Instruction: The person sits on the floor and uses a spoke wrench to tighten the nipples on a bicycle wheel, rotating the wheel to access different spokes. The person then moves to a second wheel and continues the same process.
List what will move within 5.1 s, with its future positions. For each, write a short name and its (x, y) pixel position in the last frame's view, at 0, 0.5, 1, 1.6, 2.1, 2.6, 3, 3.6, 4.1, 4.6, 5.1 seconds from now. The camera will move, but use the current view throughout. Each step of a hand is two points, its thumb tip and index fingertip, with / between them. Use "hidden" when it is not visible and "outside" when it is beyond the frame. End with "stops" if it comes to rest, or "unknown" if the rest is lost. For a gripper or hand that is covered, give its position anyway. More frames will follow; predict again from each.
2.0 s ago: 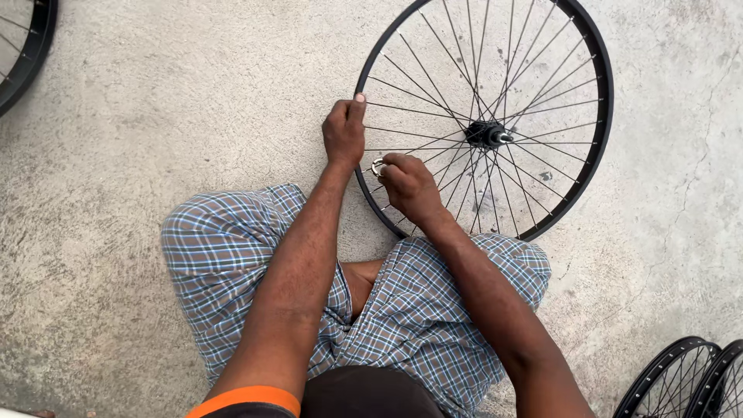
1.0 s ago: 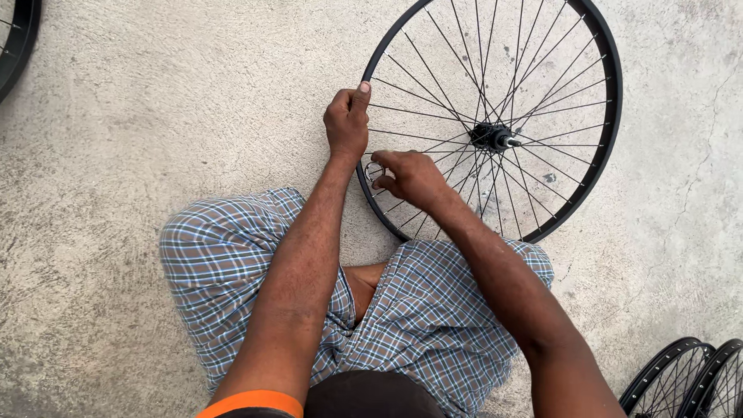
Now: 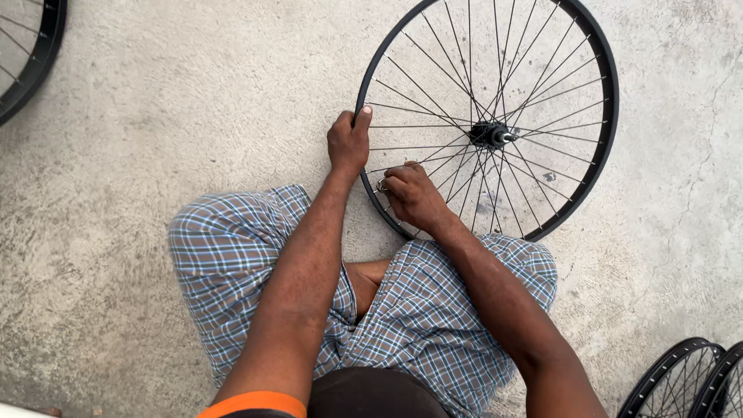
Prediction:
round metal spoke wrench: (383, 186) (379, 173) (376, 175) (380, 178) (398, 176) (381, 186) (381, 185) (376, 179) (379, 185) (384, 165) (376, 172)
left hand: (370, 102)/(364, 125) (370, 82)/(370, 104) (371, 84)/(371, 108) (373, 85)/(371, 108) (368, 92)/(366, 117) (372, 93)/(368, 119) (373, 82)/(370, 106) (365, 88)/(365, 116) (370, 92)/(369, 117) (365, 99)/(366, 124) (364, 89)/(364, 113)
right hand: (386, 192)/(382, 181) (386, 171)/(381, 167) (378, 185)/(379, 175) (390, 176)/(388, 172) (399, 184)/(400, 178) (382, 192)/(380, 178) (385, 198)/(383, 188) (380, 176)/(383, 178) (387, 196)/(377, 180) (392, 169)/(385, 162) (379, 174)/(372, 160)

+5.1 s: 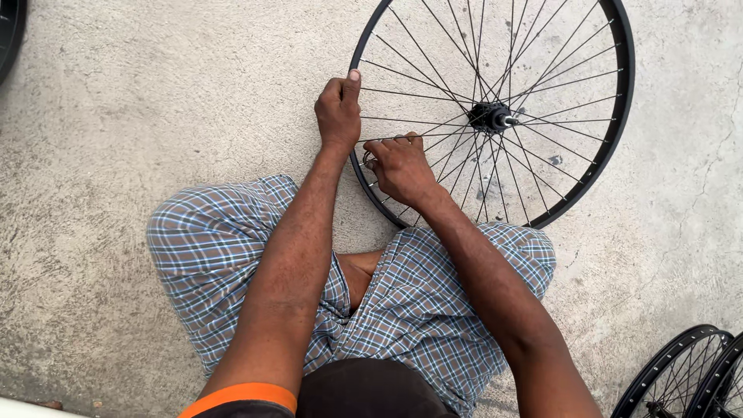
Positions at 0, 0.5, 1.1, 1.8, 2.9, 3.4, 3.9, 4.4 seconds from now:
right hand: (373, 162)/(367, 147) (367, 162)/(368, 155) (372, 166)/(365, 154) (376, 170)/(374, 162) (379, 174)/(373, 162) (383, 170)/(382, 161) (375, 175)/(374, 169) (376, 159)/(374, 156)

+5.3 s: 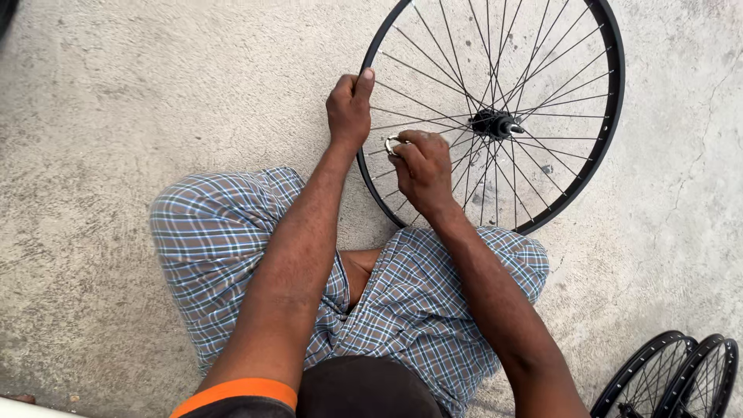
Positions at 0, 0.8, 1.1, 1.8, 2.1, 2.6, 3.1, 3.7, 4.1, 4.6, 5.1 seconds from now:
round metal spoke wrench: (392, 145) (370, 160) (375, 151) (371, 157) (370, 158) (369, 157) (370, 159) (378, 155) (378, 164) (380, 167) (378, 171)
right hand: (393, 158)/(396, 152) (378, 162)/(372, 160) (376, 164)/(378, 158) (375, 157)/(367, 148) (376, 166)/(369, 150) (374, 169)/(375, 155) (379, 171)/(373, 153) (378, 166)/(381, 157) (386, 164)/(379, 160) (380, 182)/(379, 175) (381, 179)/(381, 166)

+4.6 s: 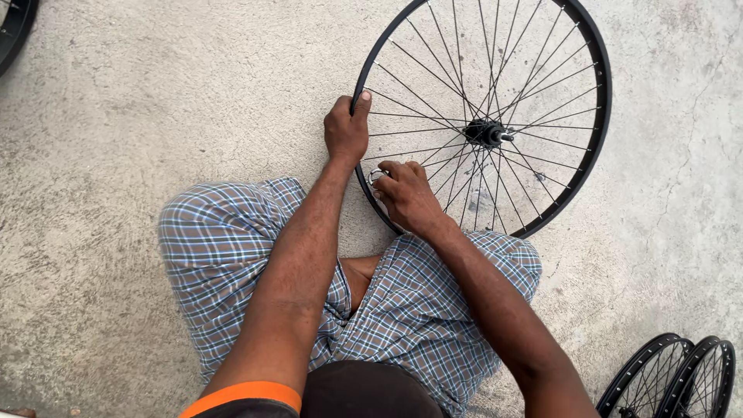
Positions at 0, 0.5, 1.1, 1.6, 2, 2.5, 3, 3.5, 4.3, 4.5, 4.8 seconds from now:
round metal spoke wrench: (377, 178) (375, 181) (391, 178) (371, 173) (372, 178) (374, 181) (385, 180) (370, 163) (371, 165) (366, 167) (378, 176)
left hand: (368, 92)/(362, 115) (368, 90)/(363, 115) (373, 96)/(364, 118) (366, 80)/(360, 108) (367, 84)/(358, 112) (364, 80)/(360, 106) (369, 82)/(363, 105) (365, 78)/(364, 106) (371, 73)/(366, 101) (364, 71)/(362, 98) (368, 86)/(365, 105)
right hand: (378, 192)/(376, 185) (379, 189)/(379, 177) (391, 185)/(396, 177) (374, 170)/(371, 169) (376, 194)/(373, 181) (376, 185)/(376, 169) (385, 192)/(385, 175) (376, 160)/(373, 156) (372, 172)/(372, 167) (369, 164)/(370, 151) (384, 181)/(377, 165)

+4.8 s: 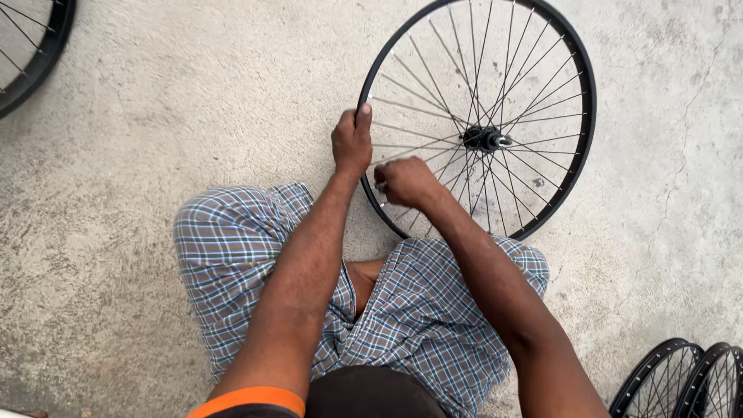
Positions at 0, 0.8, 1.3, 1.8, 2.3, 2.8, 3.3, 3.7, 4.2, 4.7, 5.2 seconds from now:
right hand: (387, 190)/(379, 176) (380, 190)/(371, 183) (384, 188)/(373, 182) (376, 192)/(373, 181) (381, 203)/(378, 194) (391, 186)/(386, 182) (389, 198)/(383, 192) (381, 197)/(384, 188) (382, 206)/(383, 191) (387, 197)/(395, 192) (379, 173)/(376, 169)

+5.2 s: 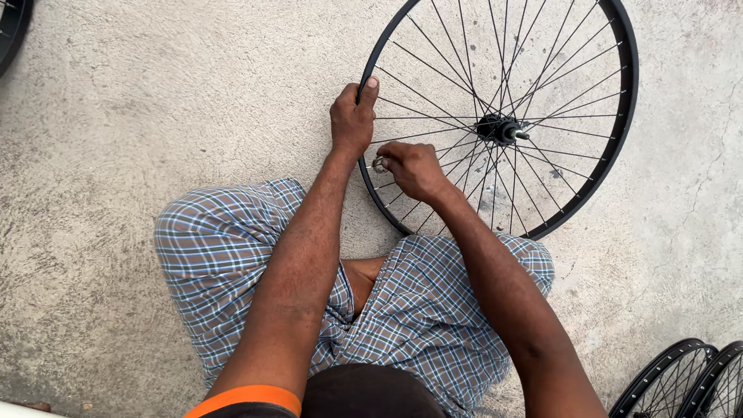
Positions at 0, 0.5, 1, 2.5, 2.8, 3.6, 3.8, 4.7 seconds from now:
right hand: (383, 159)/(380, 155) (380, 159)/(378, 158) (384, 178)/(379, 155) (381, 176)/(378, 162) (382, 174)/(385, 170) (378, 167)/(372, 153) (379, 175)/(371, 159) (377, 176)/(378, 174)

